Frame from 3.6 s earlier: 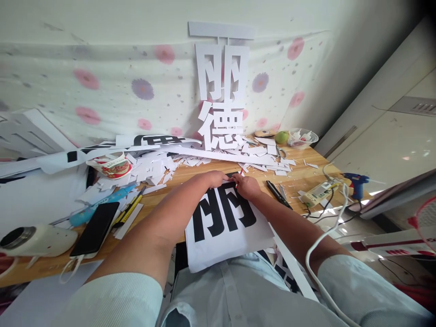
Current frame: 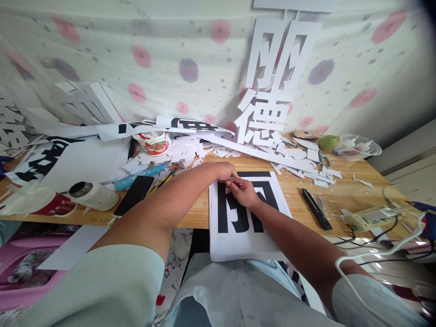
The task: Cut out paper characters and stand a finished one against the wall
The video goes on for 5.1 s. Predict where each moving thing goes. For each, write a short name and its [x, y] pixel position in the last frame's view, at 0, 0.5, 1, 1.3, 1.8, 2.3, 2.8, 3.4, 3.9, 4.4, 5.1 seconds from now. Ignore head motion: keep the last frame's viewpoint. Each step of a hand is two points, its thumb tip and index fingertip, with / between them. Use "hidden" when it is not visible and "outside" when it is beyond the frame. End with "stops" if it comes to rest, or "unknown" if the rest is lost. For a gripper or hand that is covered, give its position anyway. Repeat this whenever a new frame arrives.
thin red pen: [232, 183] [232, 184] [232, 184] [237, 182] [244, 180] [253, 180] [256, 180] [256, 180] [234, 183] [232, 183] [253, 181]
right hand: [227, 182]/[226, 184] [225, 183]/[223, 183] [225, 183]/[223, 184] [229, 181]/[228, 183] [238, 179]/[238, 182] [246, 178]/[246, 182] [248, 177]/[249, 181] [249, 176]/[248, 180] [225, 182]/[225, 185] [225, 183]/[223, 184] [247, 178]/[247, 182]

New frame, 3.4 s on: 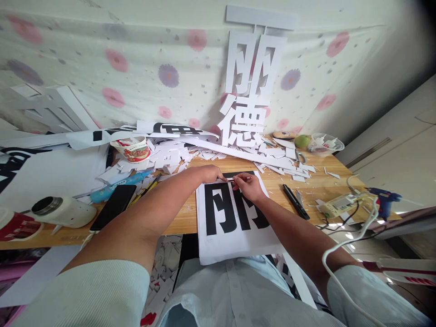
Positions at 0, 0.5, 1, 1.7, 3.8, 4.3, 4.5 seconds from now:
thin red pen: [240, 180] [221, 185] [218, 185] [238, 181] [242, 178] stops
right hand: [234, 177]/[233, 181] [211, 185]/[211, 187] [211, 185]/[209, 187] [232, 179]/[233, 183] [239, 184]/[234, 183] stops

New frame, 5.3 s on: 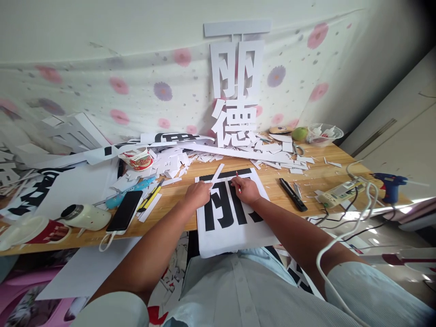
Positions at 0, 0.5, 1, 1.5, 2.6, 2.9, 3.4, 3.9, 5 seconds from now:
white straightedge strip: [215, 177] [200, 197] [198, 196] [218, 201] [231, 197] [238, 195] [251, 194] [252, 197] [255, 193]
thin red pen: [237, 177] [237, 179] [236, 178] [237, 178] [258, 192] [258, 192] [259, 192] [261, 190] [267, 189]
left hand: [208, 191]/[212, 187] [204, 212]/[204, 210] [204, 214]/[208, 205] [221, 211]/[222, 200] [234, 209]/[235, 195] [242, 209]/[243, 196] [260, 208]/[255, 190] [252, 202]/[254, 188] [257, 206]/[255, 184]
right hand: [237, 186]/[231, 185] [237, 185]/[232, 185] [237, 185]/[232, 185] [237, 185]/[232, 185] [257, 195]/[252, 192] [258, 195]/[252, 191] [259, 195]/[252, 190] [260, 195]/[253, 191] [267, 197]/[260, 191]

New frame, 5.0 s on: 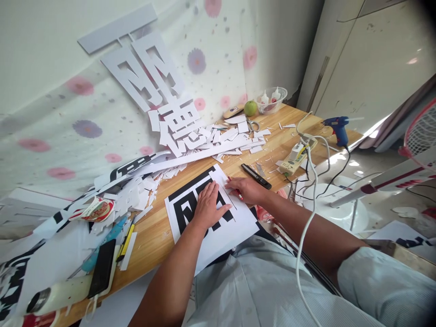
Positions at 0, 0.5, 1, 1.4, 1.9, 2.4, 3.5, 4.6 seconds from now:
thin red pen: [230, 185] [230, 183] [231, 183] [231, 181] [230, 181] [231, 183] [224, 176] [225, 175]
right hand: [233, 193]/[224, 191] [231, 192]/[223, 190] [231, 193]/[224, 190] [231, 192]/[225, 190] [231, 192]/[225, 190] [232, 193]/[224, 190] [219, 176]/[216, 177] [219, 174]/[216, 176]

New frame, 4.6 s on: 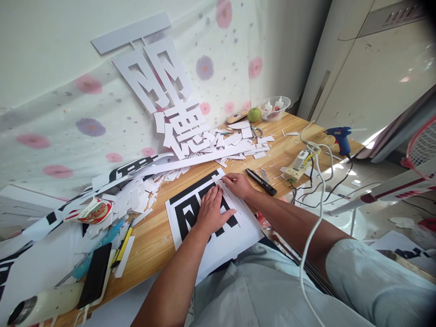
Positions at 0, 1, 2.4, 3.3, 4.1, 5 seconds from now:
right hand: [223, 178]/[220, 180] [224, 178]/[221, 181] [224, 177]/[222, 181] [222, 179]/[220, 181] [225, 181]/[223, 185] [228, 182]/[228, 188]

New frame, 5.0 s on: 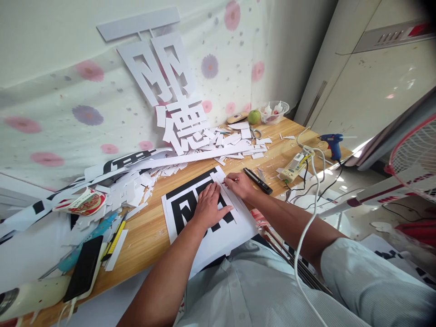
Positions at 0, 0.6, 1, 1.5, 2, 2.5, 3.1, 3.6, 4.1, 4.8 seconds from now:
thin red pen: [231, 179] [234, 185] [239, 194] [243, 199] [246, 202] [247, 203] [238, 190] [228, 180] [227, 179] [248, 205]
right hand: [226, 180]/[226, 186] [229, 186]/[230, 193] [234, 193]/[236, 201] [238, 199]/[239, 207] [240, 202]/[245, 212] [241, 204]/[245, 213] [231, 189]/[232, 196] [222, 178]/[219, 180] [220, 179]/[220, 183] [242, 204]/[245, 214]

